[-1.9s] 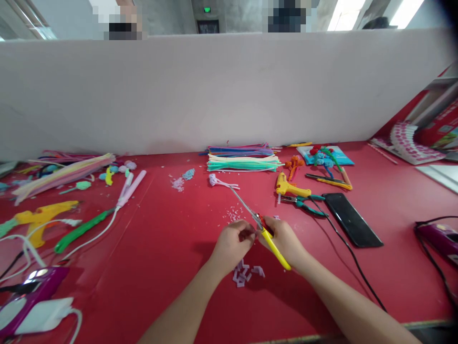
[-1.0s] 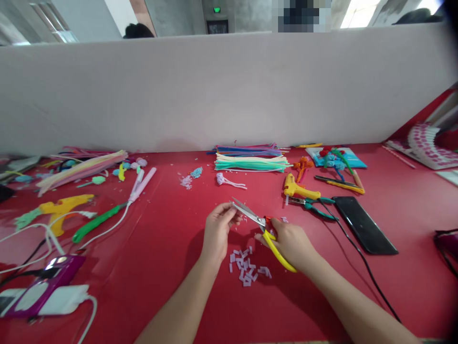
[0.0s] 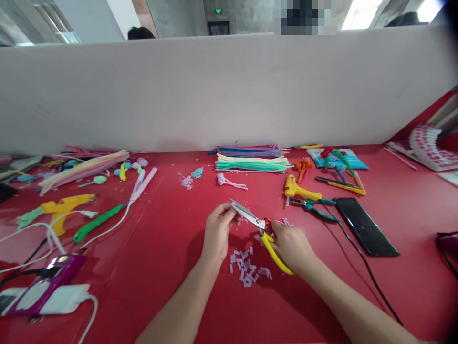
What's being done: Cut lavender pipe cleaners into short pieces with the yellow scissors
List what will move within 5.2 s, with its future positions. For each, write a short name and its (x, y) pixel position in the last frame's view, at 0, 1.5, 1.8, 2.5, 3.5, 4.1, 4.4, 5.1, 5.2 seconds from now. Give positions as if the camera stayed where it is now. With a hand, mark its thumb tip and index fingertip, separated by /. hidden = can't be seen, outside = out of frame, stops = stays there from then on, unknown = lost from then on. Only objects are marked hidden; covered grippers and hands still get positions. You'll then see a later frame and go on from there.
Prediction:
yellow-handled scissors: (263, 232) (275, 229) (274, 230) (265, 231) (264, 231) (265, 231) (269, 227) (273, 228) (274, 228)
short lavender pipe cleaner piece: (234, 205) (262, 232) (263, 234) (237, 208) (235, 207) (234, 206) (255, 221) (263, 233) (263, 233)
left hand: (236, 212)/(237, 209) (261, 236)/(265, 240) (261, 237)/(264, 239) (240, 213)/(241, 212) (236, 212)/(239, 211) (236, 211)/(239, 211) (255, 224)/(259, 226) (261, 237)/(265, 239) (261, 237)/(266, 240)

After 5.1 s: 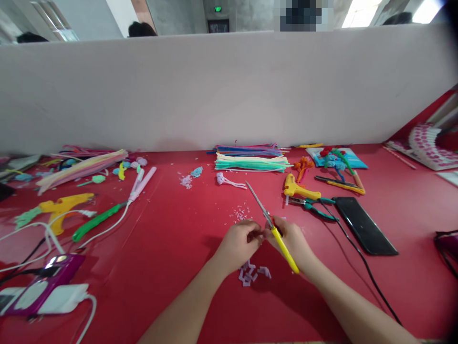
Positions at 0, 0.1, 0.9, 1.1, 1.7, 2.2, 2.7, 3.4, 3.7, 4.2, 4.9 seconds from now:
yellow-handled scissors: (273, 227) (273, 227) (263, 232) (263, 232) (263, 231) (280, 221) (276, 225) (262, 233) (261, 232) (259, 232) (268, 225)
short lavender pipe cleaner piece: (262, 232) (262, 232) (234, 207) (233, 206) (233, 205) (259, 224) (261, 229) (232, 206) (232, 206) (232, 206) (236, 205)
left hand: (260, 237)/(265, 238) (260, 237)/(265, 239) (236, 211)/(239, 211) (235, 211)/(238, 211) (236, 210)/(238, 210) (257, 226)/(260, 228) (263, 236)/(263, 236) (234, 210)/(236, 208) (234, 211)/(236, 209) (232, 211)/(235, 210) (237, 212)/(239, 210)
right hand: (269, 233)/(271, 235) (268, 232)/(270, 235) (261, 237)/(272, 236) (260, 237)/(273, 238) (262, 235)/(276, 238) (268, 226)/(268, 227) (267, 231)/(271, 234) (258, 237)/(272, 236) (258, 236)/(271, 236) (257, 236)/(270, 237) (265, 229)/(275, 228)

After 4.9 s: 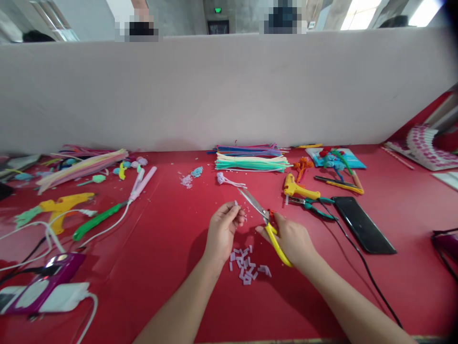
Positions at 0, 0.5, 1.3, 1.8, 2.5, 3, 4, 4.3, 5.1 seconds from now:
yellow-handled scissors: (268, 224) (283, 220) (270, 225) (261, 233) (260, 233) (261, 233) (280, 222) (286, 215) (275, 223)
short lavender pipe cleaner piece: (236, 204) (263, 227) (251, 217) (233, 206) (232, 205) (232, 205) (265, 231) hidden hidden
short lavender pipe cleaner piece: (250, 248) (250, 248) (250, 248) (250, 248) (250, 248) (250, 248) (250, 248) (250, 248) (259, 238)
left hand: (238, 211)/(239, 208) (262, 229)/(265, 231) (251, 219)/(250, 220) (234, 211)/(234, 210) (234, 210)/(236, 210) (235, 210)/(235, 211) (260, 229)/(261, 229) (243, 214)/(244, 220) (256, 239)/(258, 240)
right hand: (265, 228)/(275, 227) (269, 227)/(270, 232) (265, 231)/(273, 231) (259, 237)/(271, 238) (259, 237)/(272, 239) (260, 236)/(273, 239) (274, 225)/(274, 228) (286, 220)/(289, 225) (275, 227)/(278, 230)

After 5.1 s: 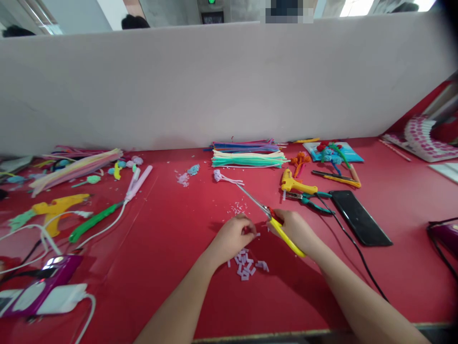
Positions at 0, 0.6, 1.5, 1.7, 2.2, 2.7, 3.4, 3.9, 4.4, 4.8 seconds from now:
yellow-handled scissors: (272, 219) (268, 226) (263, 227) (260, 228) (259, 228) (259, 228) (266, 219) (278, 218) (273, 222) (264, 224)
short lavender pipe cleaner piece: (256, 234) (258, 229) (231, 203) (230, 203) (229, 204) (229, 203) (236, 205) (260, 224) (259, 226) (234, 204)
left hand: (252, 235)/(255, 236) (254, 230)/(258, 229) (232, 208)/(234, 209) (232, 209)/(233, 210) (232, 208)/(233, 209) (232, 208)/(234, 209) (237, 209)/(239, 209) (259, 226)/(262, 232) (260, 231)/(259, 231) (235, 209)/(235, 208)
right hand: (272, 223)/(275, 226) (267, 230)/(268, 232) (259, 232)/(271, 228) (257, 232)/(270, 230) (258, 231)/(271, 231) (257, 231)/(272, 232) (263, 222)/(272, 221) (265, 224)/(268, 228) (265, 226)/(266, 230) (261, 228)/(272, 224)

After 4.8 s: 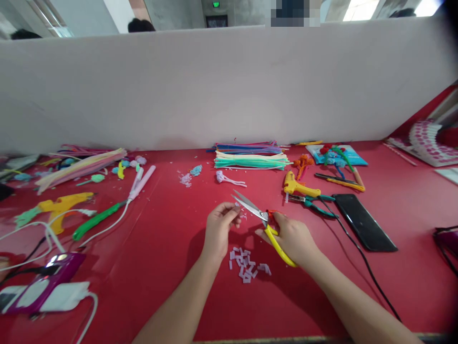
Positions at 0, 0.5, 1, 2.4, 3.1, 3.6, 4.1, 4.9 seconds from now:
yellow-handled scissors: (267, 226) (263, 230) (262, 230) (280, 220) (264, 229) (261, 230) (261, 230) (272, 223)
short lavender pipe cleaner piece: (238, 205) (233, 205) (232, 204) (263, 226) (234, 204) (232, 204) (232, 204) (255, 217)
left hand: (238, 210)/(238, 210) (234, 209)/(235, 208) (234, 209)/(236, 208) (264, 230)/(264, 232) (235, 209)/(237, 208) (234, 209)/(236, 208) (234, 209)/(236, 207) (254, 218)/(257, 223)
right hand: (264, 230)/(275, 226) (261, 233)/(273, 232) (261, 232)/(274, 233) (269, 225)/(272, 229) (261, 234)/(272, 232) (259, 234)/(271, 234) (259, 235)/(272, 236) (266, 226)/(270, 227)

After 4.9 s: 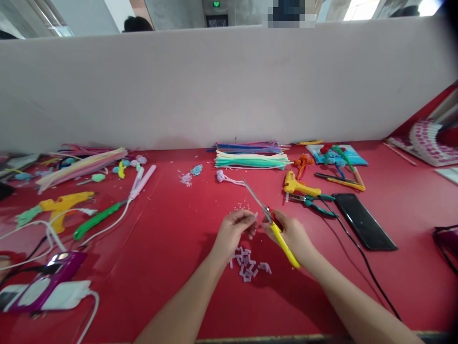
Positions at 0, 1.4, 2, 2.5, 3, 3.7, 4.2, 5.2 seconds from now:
yellow-handled scissors: (272, 223) (262, 230) (261, 230) (262, 229) (271, 221) (278, 224) (262, 230) (267, 223)
short lavender pipe cleaner piece: (255, 216) (232, 204) (231, 204) (232, 203) (242, 205) (260, 224) (234, 203) (238, 204)
left hand: (254, 218)/(257, 223) (234, 209)/(236, 211) (234, 209)/(236, 209) (234, 209)/(237, 210) (243, 211)/(245, 211) (261, 227)/(260, 228) (236, 208)/(238, 207) (238, 209)/(239, 209)
right hand: (266, 225)/(270, 227) (258, 233)/(272, 232) (259, 233)/(273, 233) (260, 233)/(274, 234) (265, 224)/(273, 227) (267, 226)/(271, 231) (258, 234)/(272, 233) (265, 227)/(276, 226)

